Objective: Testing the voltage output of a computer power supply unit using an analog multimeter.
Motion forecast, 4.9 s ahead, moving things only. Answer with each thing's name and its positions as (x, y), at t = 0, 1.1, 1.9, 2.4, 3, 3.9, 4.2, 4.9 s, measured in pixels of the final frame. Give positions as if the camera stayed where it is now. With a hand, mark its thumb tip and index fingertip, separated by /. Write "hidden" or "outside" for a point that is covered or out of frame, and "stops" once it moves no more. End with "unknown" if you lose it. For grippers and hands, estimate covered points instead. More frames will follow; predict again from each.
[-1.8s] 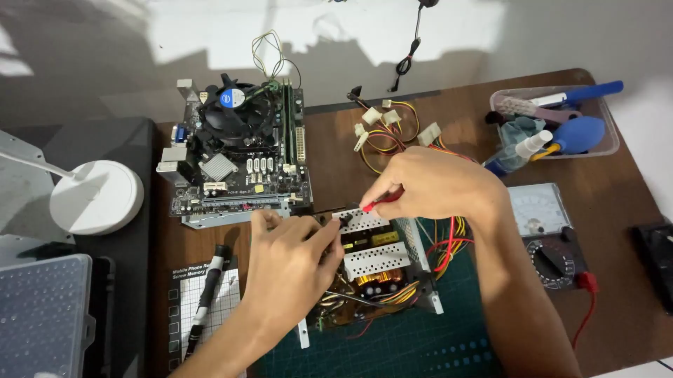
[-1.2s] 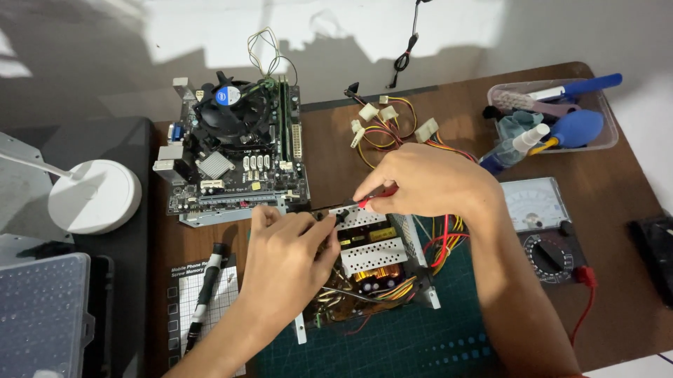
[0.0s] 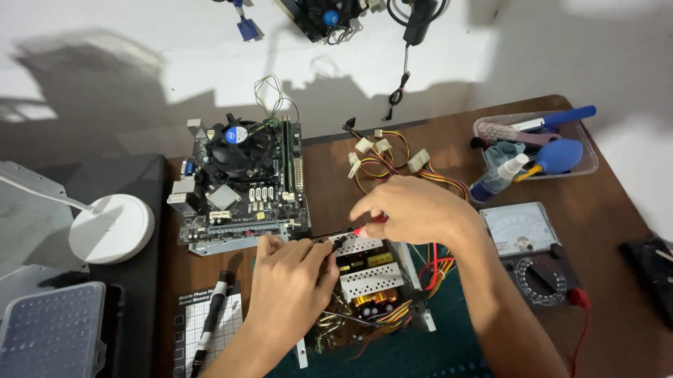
red multimeter probe: (372, 224) (374, 222) (374, 224) (371, 247) (371, 252) (366, 251) (367, 245) (384, 252)
black multimeter probe: (331, 250) (313, 267) (322, 281) (307, 308) (307, 321) (315, 303) (317, 297) (341, 307)
left hand: (334, 254)/(333, 248) (324, 267)/(322, 252) (337, 280)/(339, 265) (319, 308)/(321, 304) (313, 308)/(300, 333) (312, 311)/(304, 329) (316, 298)/(314, 308) (333, 308)/(329, 320)
right hand: (367, 229)/(353, 220) (368, 228)/(353, 234) (365, 235)/(382, 232) (362, 267)/(364, 269) (363, 270)/(362, 271) (356, 270)/(355, 271) (356, 265)/(357, 266) (378, 269)/(376, 276)

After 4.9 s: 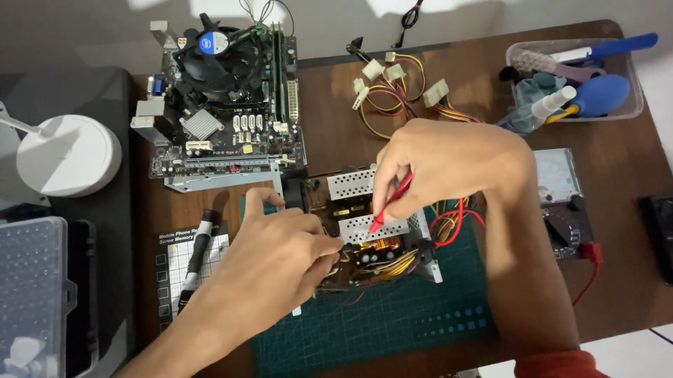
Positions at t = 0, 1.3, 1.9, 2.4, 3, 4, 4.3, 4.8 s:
red multimeter probe: (395, 196) (372, 228) (375, 228) (384, 171) (376, 178) (380, 176) (374, 175) (380, 174)
black multimeter probe: (341, 255) (341, 259) (339, 258) (329, 211) (339, 197) stops
left hand: (332, 255)/(327, 268) (344, 261)/(313, 285) (345, 263)/(309, 286) (328, 216)/(313, 242) (331, 216)/(334, 201) (326, 213)/(338, 199) (328, 216)/(336, 200) (319, 216)/(337, 197)
right hand: (388, 215)/(383, 223) (387, 233)/(397, 220) (391, 233)/(399, 214) (402, 167)/(419, 190) (398, 174)/(413, 180) (402, 172)/(416, 177) (392, 173)/(403, 190) (401, 168)/(413, 182)

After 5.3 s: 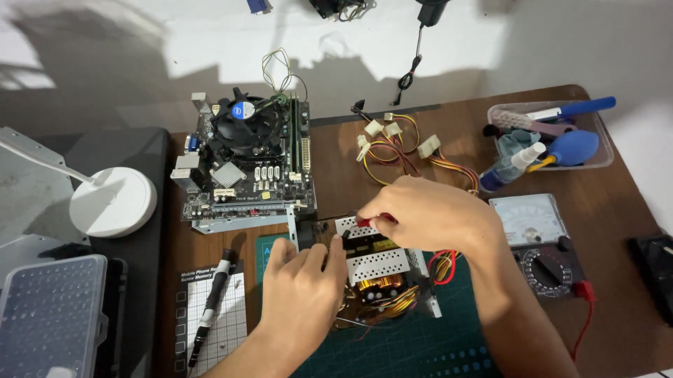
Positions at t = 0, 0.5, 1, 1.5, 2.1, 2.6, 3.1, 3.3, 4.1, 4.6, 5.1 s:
red multimeter probe: (377, 219) (377, 220) (397, 212) (388, 214) (392, 214) (395, 214) (394, 215) (392, 213) (377, 218) (380, 214) (374, 218)
black multimeter probe: (344, 237) (344, 237) (352, 236) (352, 235) (357, 235) (359, 235) (359, 235) (351, 235) (346, 235) (343, 239) (342, 240)
left hand: (331, 253)/(339, 239) (330, 253)/(338, 239) (340, 256)/(348, 237) (339, 255)/(348, 238) (336, 254)/(352, 237) (344, 256)/(354, 235) (335, 255)/(354, 235) (330, 250)/(345, 236) (326, 251)/(340, 241) (328, 253)/(337, 248) (325, 252)/(335, 248)
right hand: (395, 218)/(404, 223) (389, 216)/(404, 226) (403, 211)/(382, 233) (405, 214)/(412, 213) (402, 211)/(406, 233) (406, 213)/(423, 223) (405, 213)/(419, 221) (403, 212)/(416, 219) (389, 215)/(404, 229) (383, 213)/(363, 222) (378, 217)/(376, 235)

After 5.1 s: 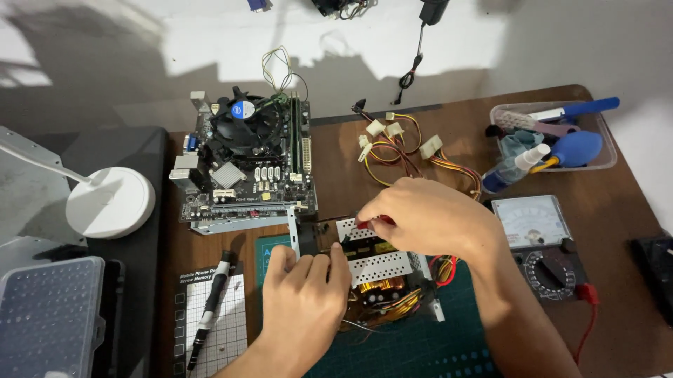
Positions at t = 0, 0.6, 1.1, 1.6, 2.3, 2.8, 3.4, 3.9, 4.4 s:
red multimeter probe: (376, 220) (375, 220) (373, 221) (385, 214) (381, 219) (381, 221) (393, 213) (386, 217) (398, 213)
black multimeter probe: (344, 243) (340, 241) (340, 240) (348, 240) (349, 239) (348, 238) (353, 238) (352, 237) (359, 240)
left hand: (326, 255)/(337, 250) (322, 256)/(334, 252) (319, 256)/(334, 249) (327, 258)/(343, 245) (328, 255)/(342, 244) (326, 256)/(342, 245) (327, 258)/(346, 241) (330, 257)/(346, 242) (340, 262)/(353, 244)
right hand: (381, 219)/(378, 237) (382, 217)/(366, 232) (380, 218)/(365, 235) (389, 212)/(367, 223) (380, 223)/(381, 238) (384, 220)/(390, 239) (395, 216)/(381, 226) (385, 220)/(396, 237) (396, 218)/(385, 230)

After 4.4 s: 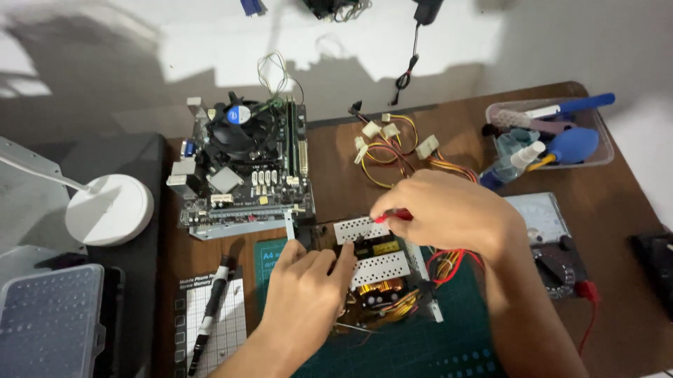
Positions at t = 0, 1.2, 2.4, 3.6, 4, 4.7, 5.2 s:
red multimeter probe: (394, 214) (395, 217) (383, 217) (381, 216) (380, 219) (378, 218) (374, 221)
left hand: (339, 264)/(351, 246) (355, 257)/(356, 236) (332, 255)/(347, 242) (329, 259)/(343, 240) (331, 253)/(343, 241) (330, 253)/(342, 242) (324, 252)/(338, 243)
right hand: (392, 219)/(382, 231) (394, 220)/(382, 231) (386, 220)/(400, 237) (376, 220)/(375, 231) (377, 223)/(381, 237) (375, 224)/(371, 232) (374, 226)/(380, 240)

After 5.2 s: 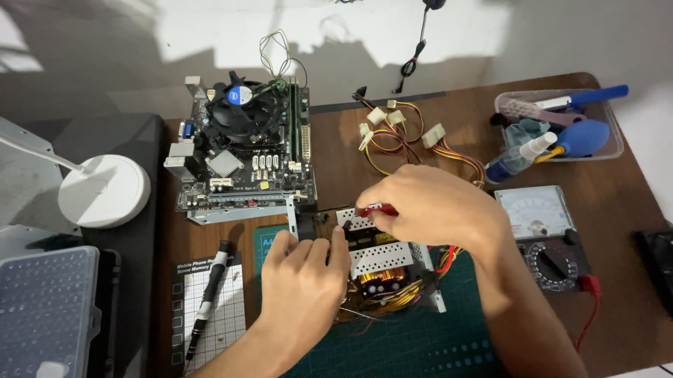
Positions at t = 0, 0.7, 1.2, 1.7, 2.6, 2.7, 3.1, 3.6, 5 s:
red multimeter probe: (379, 210) (377, 211) (376, 208) (373, 211) (365, 209) (365, 209) (381, 200) (379, 209) (389, 213)
right hand: (378, 215)/(384, 229) (378, 215)/(382, 227) (374, 214)/(369, 225) (373, 216)/(363, 222) (367, 214)/(356, 223) (367, 215)/(354, 223) (377, 204)/(360, 210) (380, 215)/(389, 228) (394, 218)/(380, 218)

